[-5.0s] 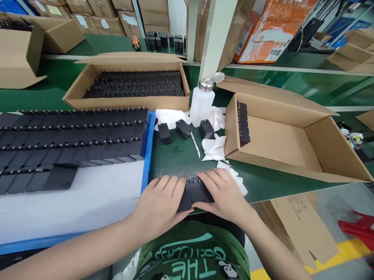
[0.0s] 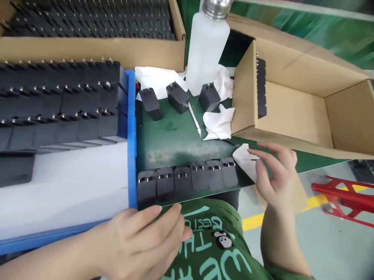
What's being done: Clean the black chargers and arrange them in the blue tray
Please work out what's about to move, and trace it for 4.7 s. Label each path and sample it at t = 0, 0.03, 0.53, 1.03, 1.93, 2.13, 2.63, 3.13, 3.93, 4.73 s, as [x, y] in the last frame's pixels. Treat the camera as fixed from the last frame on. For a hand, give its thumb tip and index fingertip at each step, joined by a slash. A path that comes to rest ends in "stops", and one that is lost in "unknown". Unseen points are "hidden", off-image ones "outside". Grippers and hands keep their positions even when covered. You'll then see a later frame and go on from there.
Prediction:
black tweezers: [233, 143] [233, 143] [233, 143] [221, 143] [247, 179] [256, 193] [257, 193] [257, 194] [262, 189] [298, 183]
left hand: [177, 234]/[180, 234] [179, 232]/[185, 230] [179, 206]/[174, 167] [168, 206]/[174, 208] [175, 198]/[176, 178] [174, 195]/[178, 175] [176, 195]/[179, 176] [176, 194]/[180, 176] [183, 203]/[192, 189] [182, 228]/[198, 229]
right hand: [257, 158]/[247, 151] [252, 156]/[244, 149] [232, 144]/[232, 143] [236, 144]/[229, 141] unknown

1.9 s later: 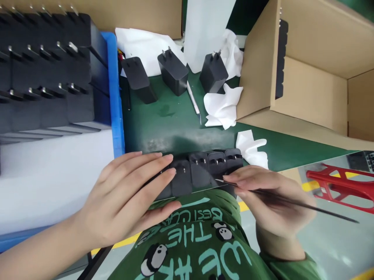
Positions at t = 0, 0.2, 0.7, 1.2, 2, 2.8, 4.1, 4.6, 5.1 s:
black tweezers: [263, 178] [277, 197] [277, 197] [276, 197] [278, 189] [322, 181] [227, 135] stops
white wiping cloth: [251, 150] [251, 150] [251, 150] [251, 150] [251, 150] [251, 150] [252, 174] [210, 173] [183, 180]
left hand: [172, 194]/[172, 173] [172, 190]/[176, 170] [174, 191]/[176, 171] [174, 189]/[178, 170] [182, 199]/[193, 186] [180, 233]/[199, 237] [198, 197]/[190, 155] [192, 170]/[204, 156] [181, 202]/[163, 154]

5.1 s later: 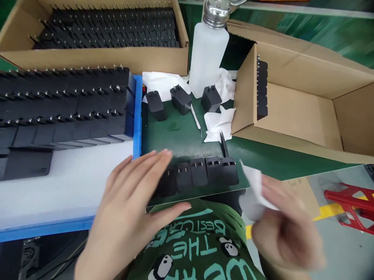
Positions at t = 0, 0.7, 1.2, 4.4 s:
white wiping cloth: [187, 182] [155, 190] [216, 177] [243, 151]
left hand: [183, 197]/[172, 156] [141, 190]/[142, 171] [145, 191]/[142, 170] [140, 203]/[141, 200]

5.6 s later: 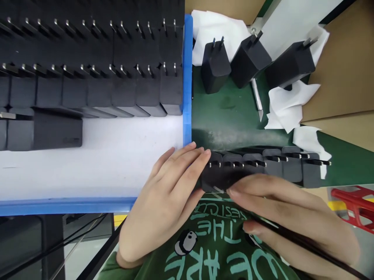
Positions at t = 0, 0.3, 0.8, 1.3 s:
right hand: [250, 220]/[232, 204] [250, 206]/[251, 223] [247, 205]/[249, 217] [247, 207]/[246, 218]

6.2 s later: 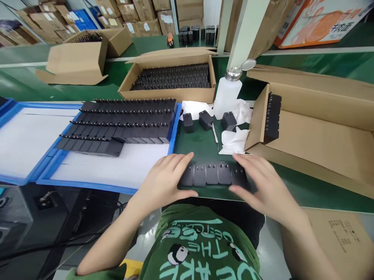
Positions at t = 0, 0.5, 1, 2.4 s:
bunch of three black chargers: [188, 173] [192, 175] [194, 175] [168, 180]
bunch of three black chargers: [225, 174] [222, 175] [221, 175] [217, 177]
left hand: [197, 193]/[191, 155] [205, 191]/[199, 163] [205, 193]/[199, 167] [139, 156]/[174, 170]
right hand: [232, 184]/[233, 156] [209, 188]/[214, 162] [206, 186]/[213, 163] [231, 149]/[199, 157]

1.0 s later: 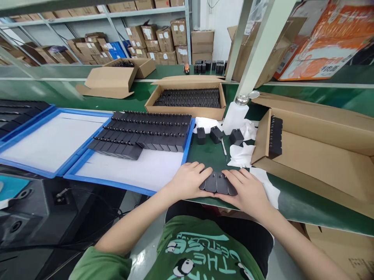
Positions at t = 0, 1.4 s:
bunch of three black chargers: [206, 182] [187, 181]
left hand: [217, 198]/[211, 175] [165, 158]/[194, 172]
right hand: [217, 194]/[223, 173] [240, 159]/[212, 165]

